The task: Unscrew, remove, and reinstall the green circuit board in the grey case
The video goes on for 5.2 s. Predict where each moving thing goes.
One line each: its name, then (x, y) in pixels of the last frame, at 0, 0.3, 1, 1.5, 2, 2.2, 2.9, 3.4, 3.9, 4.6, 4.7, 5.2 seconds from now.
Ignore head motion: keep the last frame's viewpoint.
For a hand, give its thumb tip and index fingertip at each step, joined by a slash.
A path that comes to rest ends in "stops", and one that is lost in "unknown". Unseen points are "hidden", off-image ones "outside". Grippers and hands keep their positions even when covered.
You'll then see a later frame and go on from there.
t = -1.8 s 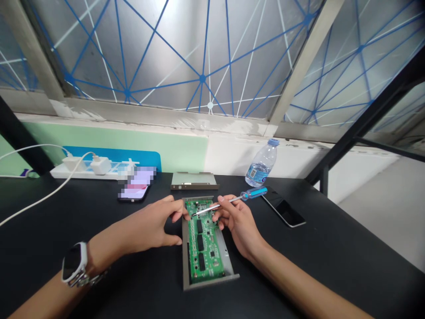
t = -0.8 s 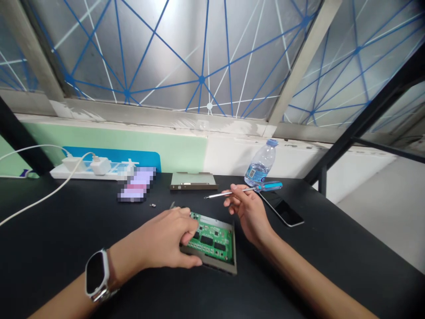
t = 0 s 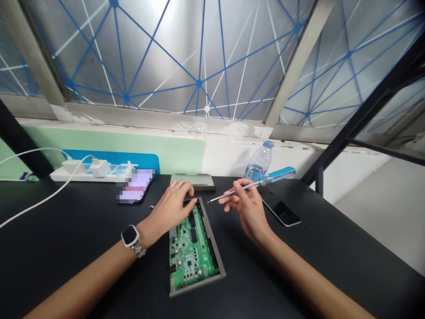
blue-handled screwdriver: (254, 185) (251, 185) (205, 162) (197, 163) stops
grey case with green circuit board: (193, 246) (193, 244) (193, 239) (193, 239) (193, 239) (193, 239) (193, 239) (194, 238) (195, 245) stops
left hand: (194, 199)/(193, 199) (188, 198)/(193, 200) (198, 195)/(203, 192) (192, 193)/(196, 192) (193, 194)/(197, 193) (194, 194)/(196, 195) (193, 195)/(194, 195) (184, 198)/(195, 193) (186, 199)/(197, 197) (195, 197)/(203, 193) (196, 196)/(205, 191) (198, 194)/(203, 192)
right hand: (235, 182)/(239, 185) (229, 186)/(231, 188) (194, 179)/(194, 176) (191, 174)/(187, 173) (192, 175)/(188, 173) (191, 175)/(188, 173) (188, 163)/(204, 171) (188, 165)/(194, 165) (190, 165)/(196, 166) (194, 167)/(192, 168) (195, 166)/(190, 167) (193, 182)/(200, 183)

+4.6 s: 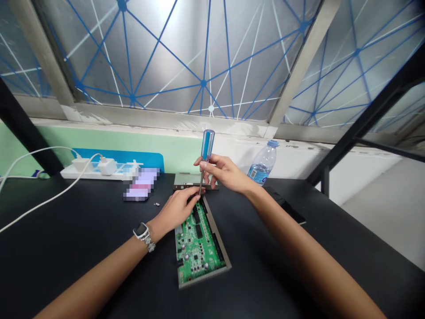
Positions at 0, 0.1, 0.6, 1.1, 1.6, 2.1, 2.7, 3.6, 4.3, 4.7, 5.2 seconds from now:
left hand: (199, 195)/(207, 192) (201, 194)/(209, 190) (202, 192)/(208, 191) (202, 192)/(206, 189) (203, 192)/(203, 195) (205, 191)/(204, 195) (202, 191)/(204, 191) (204, 191)/(205, 191) (209, 191)/(208, 196) (201, 191)/(203, 193) (206, 191)/(206, 197)
right hand: (199, 165)/(196, 166) (200, 164)/(195, 165) (198, 180)/(205, 181) (198, 179)/(200, 184) (202, 182)/(196, 182) (194, 180)/(196, 185) (197, 175)/(201, 178) (200, 178)/(202, 179) (194, 181)/(197, 179) (198, 182)/(197, 181) (191, 182)/(194, 185)

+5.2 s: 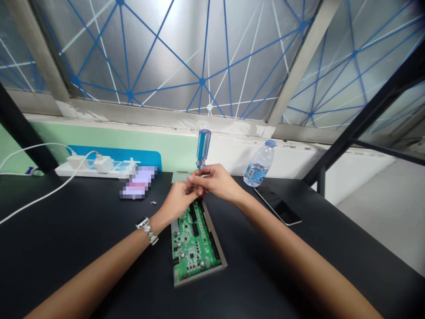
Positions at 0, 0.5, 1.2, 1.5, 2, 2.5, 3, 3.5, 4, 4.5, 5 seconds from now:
blue-handled screwdriver: (201, 164) (197, 163) (207, 161) (225, 169) (230, 193) (231, 193) (231, 194) (230, 197) (235, 194) (232, 196) (230, 197)
small silver screw: hidden hidden hidden hidden (189, 205) (186, 204) (185, 202) (186, 205) (169, 189) (155, 201) (155, 203)
left hand: (203, 190)/(203, 196) (198, 190)/(198, 191) (191, 192)/(193, 189) (182, 204)/(185, 196) (183, 209)/(185, 208) (183, 206)/(186, 208) (183, 204)/(186, 205) (183, 205)/(185, 207) (166, 192)/(167, 194) (153, 197)/(153, 201) (154, 198)/(154, 203)
right hand: (187, 180)/(191, 184) (194, 178)/(194, 177) (196, 177)/(196, 181) (208, 178)/(207, 178) (220, 192)/(219, 192) (221, 193)/(220, 192) (222, 193)/(221, 192) (219, 192)/(216, 195) (226, 187)/(221, 194) (220, 191)/(215, 201) (219, 192)/(214, 201)

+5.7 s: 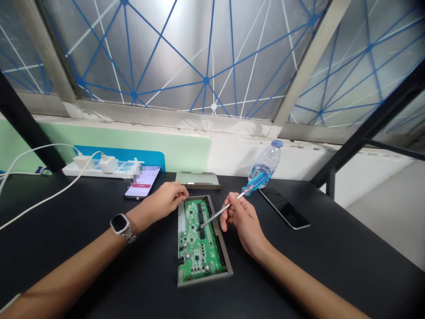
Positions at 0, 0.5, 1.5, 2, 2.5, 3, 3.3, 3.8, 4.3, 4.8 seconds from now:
blue-handled screwdriver: (237, 198) (238, 177) (197, 162) stops
grey case with green circuit board: (202, 239) (210, 237) stops
left hand: (185, 196)/(188, 201) (193, 197)/(198, 195) (195, 192)/(198, 190) (195, 193)/(197, 191) (195, 193)/(197, 192) (195, 194)/(201, 189) (187, 197)/(197, 198) stops
right hand: (230, 193)/(227, 206) (224, 183)/(226, 196) (191, 170)/(198, 180) (189, 170)/(196, 174) (185, 159)/(205, 168) (186, 159)/(209, 170) (187, 158)/(210, 171) (186, 160)/(207, 175) (187, 154)/(210, 169) (185, 157)/(198, 172)

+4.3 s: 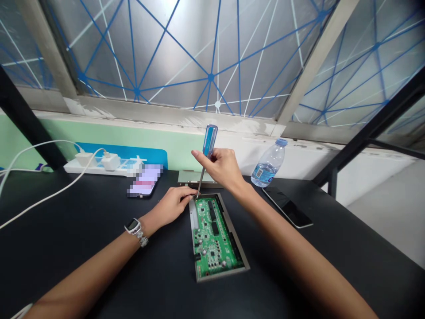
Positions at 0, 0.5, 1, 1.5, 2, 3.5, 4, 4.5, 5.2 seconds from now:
right hand: (193, 153)/(216, 168) (191, 155)/(203, 170) (192, 152)/(214, 167) (193, 154)/(212, 166) (193, 157)/(213, 167) (196, 154)/(202, 166) (197, 154)/(203, 166) (196, 158)/(202, 162) (195, 158)/(209, 163)

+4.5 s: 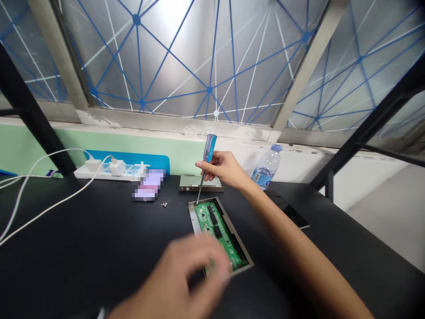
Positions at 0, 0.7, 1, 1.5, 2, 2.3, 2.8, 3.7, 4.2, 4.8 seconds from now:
right hand: (197, 164)/(202, 167) (196, 164)/(209, 169) (195, 163)/(211, 172) (198, 163)/(212, 172) (197, 164)/(210, 173) (198, 164)/(206, 172) (198, 165)/(204, 172) (194, 178)/(198, 174) (197, 179)/(199, 182) (190, 182)/(193, 185)

